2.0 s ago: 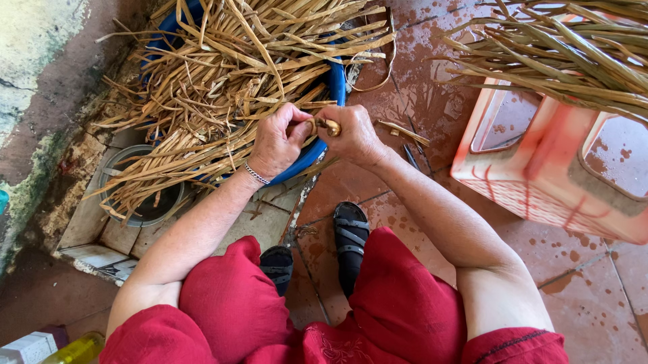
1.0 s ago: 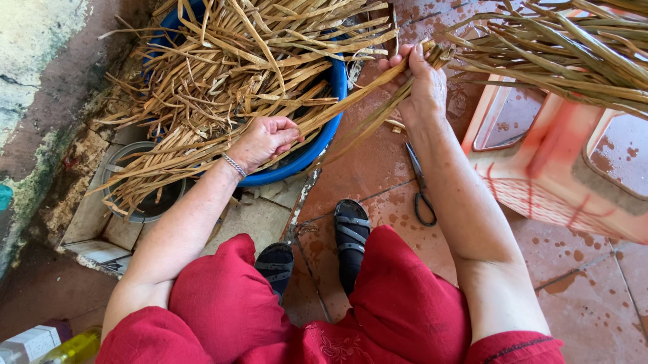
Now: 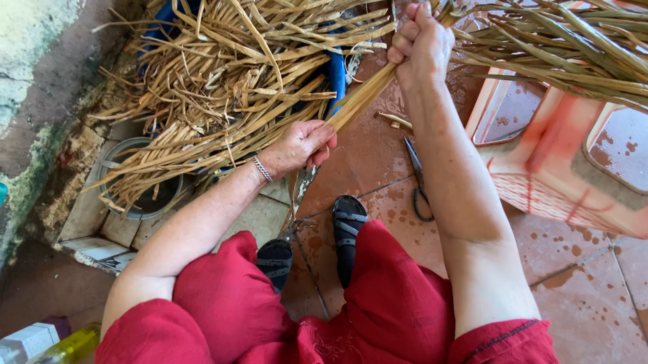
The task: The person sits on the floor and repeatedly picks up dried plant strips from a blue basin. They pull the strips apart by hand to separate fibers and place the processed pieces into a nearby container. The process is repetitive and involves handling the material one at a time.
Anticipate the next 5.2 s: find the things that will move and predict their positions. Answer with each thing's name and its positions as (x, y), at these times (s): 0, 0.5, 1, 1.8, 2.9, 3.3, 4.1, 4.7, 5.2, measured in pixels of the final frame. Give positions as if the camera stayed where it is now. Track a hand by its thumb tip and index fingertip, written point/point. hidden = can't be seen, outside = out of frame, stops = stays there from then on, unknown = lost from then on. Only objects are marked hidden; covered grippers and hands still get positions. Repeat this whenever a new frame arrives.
bundle of dried plant strips: (364, 94) (378, 90) (387, 106) (378, 120) (336, 124) (331, 139) (361, 94) (391, 89) (374, 111)
left hand: (331, 127)/(329, 146) (313, 154)/(310, 171) (271, 196)/(266, 200) (279, 120)/(274, 124) (292, 131)/(295, 124) (312, 109)/(314, 110) (320, 134)/(314, 153) (284, 170)/(279, 184) (291, 137)/(297, 127)

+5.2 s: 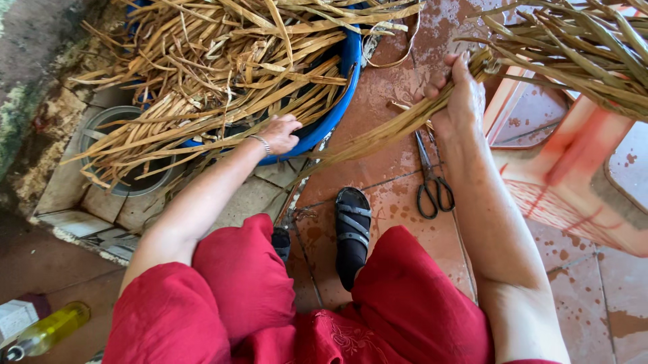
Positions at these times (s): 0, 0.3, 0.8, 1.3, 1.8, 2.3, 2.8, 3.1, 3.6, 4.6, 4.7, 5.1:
bundle of dried plant strips: (395, 129) (407, 138) (366, 144) (359, 147) (357, 128) (382, 116) (395, 102) (422, 91) (454, 97) (408, 118) (408, 118) (403, 124)
left hand: (295, 138)/(301, 127) (312, 132)/(316, 118) (318, 132)/(326, 126) (335, 120)/(342, 112) (343, 124)/(344, 140) (342, 141)/(338, 158) (330, 153)/(324, 170) (307, 170)/(299, 187) (273, 187)/(266, 199) (283, 134)/(280, 127) (284, 132)/(280, 127) (268, 106)/(268, 111)
right hand: (465, 54)/(448, 60) (440, 72)/(431, 79) (385, 85)/(371, 84) (353, 100)/(352, 96) (383, 76)/(370, 85) (458, 35)/(443, 41) (513, 9)/(500, 14) (567, 2)/(558, 10) outside/(641, 19) (426, 54)/(423, 59) (424, 57)/(418, 62) (412, 65)/(403, 75)

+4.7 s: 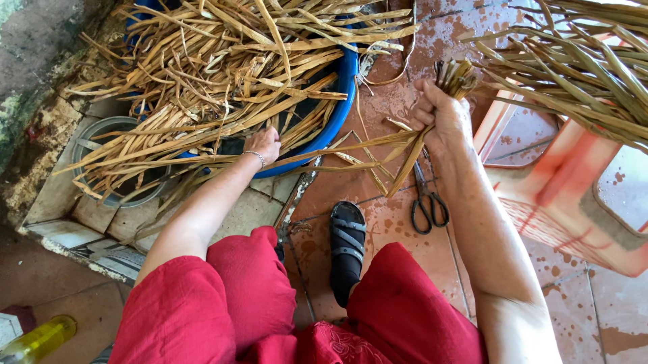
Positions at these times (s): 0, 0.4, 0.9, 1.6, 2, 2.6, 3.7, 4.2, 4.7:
bundle of dried plant strips: (410, 142) (403, 145) (373, 145) (358, 126) (381, 109) (407, 102) (387, 90) (372, 65) (271, 88)
left hand: (282, 146)/(277, 140) (266, 121)/(266, 125) (291, 152)/(301, 146) (345, 123)/(348, 143) (350, 144)/(350, 161) (334, 181)/(329, 200) (365, 194)/(342, 83) (299, 146)/(297, 139) (199, 154)/(194, 136)
right hand: (427, 82)/(421, 87) (414, 90)/(405, 98) (373, 96)/(375, 92) (363, 96)/(351, 101) (425, 53)/(410, 63) (523, 21)/(515, 24) outside/(472, 24) unknown

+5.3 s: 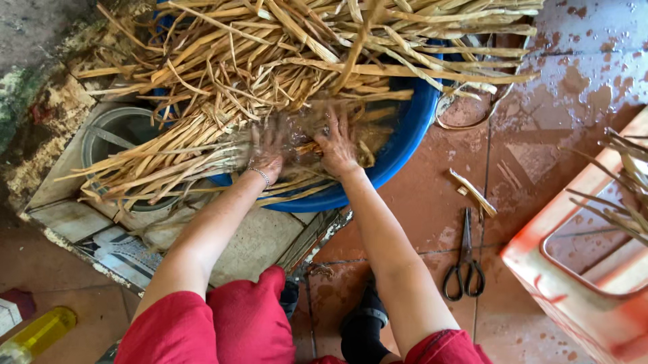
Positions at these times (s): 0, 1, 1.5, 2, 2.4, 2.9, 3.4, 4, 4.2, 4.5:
bundle of dried plant strips: (309, 145) (427, 76) (491, 136) outside outside hidden hidden hidden hidden hidden
thin bundle of dried plant strips: hidden hidden hidden hidden hidden hidden hidden (384, 147) (387, 155) (396, 158)
left hand: (279, 145)/(298, 125) (279, 132)/(270, 126) (266, 128)/(243, 97) outside (513, 174)/(557, 168) (314, 96)/(311, 89) (323, 135)/(320, 115) (331, 145)/(339, 136) (351, 146)/(362, 140) (371, 150)/(380, 142)
right hand: (329, 155)/(318, 141) outside/(640, 49) outside outside outside outside (445, 175)/(448, 168) (422, 179)/(456, 143) (423, 180)/(444, 148) (430, 184)/(434, 166)

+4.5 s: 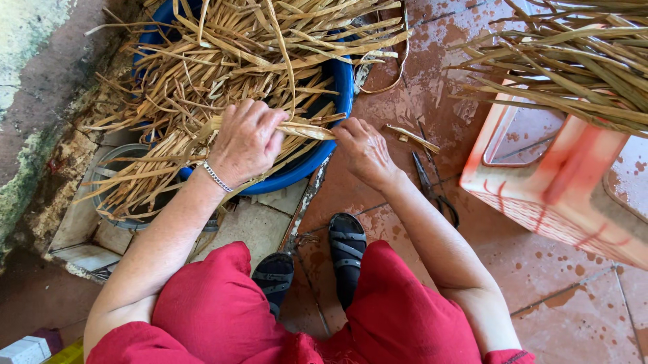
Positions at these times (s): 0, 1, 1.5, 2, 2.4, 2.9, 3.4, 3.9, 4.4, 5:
thin bundle of dried plant strips: (299, 129) (296, 130) (301, 129) (306, 134) (313, 148) (315, 150) (292, 127) (339, 132) (361, 146) (346, 164)
left hand: (276, 128)/(279, 119) (286, 134)/(285, 128) (287, 132)/(284, 131) (291, 137)/(288, 125) (309, 158)/(305, 155) (316, 157)/(315, 142) (293, 131)/(292, 126) (313, 158)/(316, 153) (318, 171)/(311, 187) (269, 201)/(262, 198)
right hand: (338, 145)/(331, 129) (326, 138)/(324, 132) (324, 134)/(323, 130) (323, 146)/(324, 140) (326, 146)/(324, 139) (326, 151)/(325, 145) (352, 127)/(358, 96) (387, 97)/(369, 96) (433, 91)/(428, 94) (437, 114)/(425, 115)

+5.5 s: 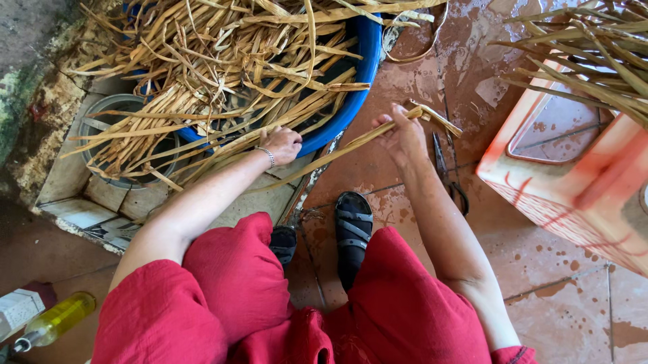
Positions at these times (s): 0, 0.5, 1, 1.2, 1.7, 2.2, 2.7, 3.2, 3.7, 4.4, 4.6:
thin bundle of dried plant strips: (339, 154) (323, 162) (328, 154) (327, 157) (355, 128) (369, 135) (381, 146) (373, 140) (341, 167) (328, 167) (327, 168)
left hand: (297, 146)/(300, 141) (299, 146)/(304, 131) (331, 130)/(330, 136) (336, 126)/(330, 141) (339, 144)/(336, 159) (335, 159)/(329, 174) (297, 183)/(287, 197) (242, 169)/(248, 165) (282, 158)/(285, 152) (298, 142)/(299, 136) (310, 143)/(311, 137)
right hand: (397, 106)/(392, 108) (371, 101)/(355, 100) (339, 117)/(331, 109) (343, 113)/(328, 111) (394, 94)/(385, 95) (454, 93)/(444, 91) (498, 108)/(490, 102) (479, 91)/(468, 89) (393, 112)/(384, 114) (357, 113)/(350, 108) (354, 113)/(355, 114)

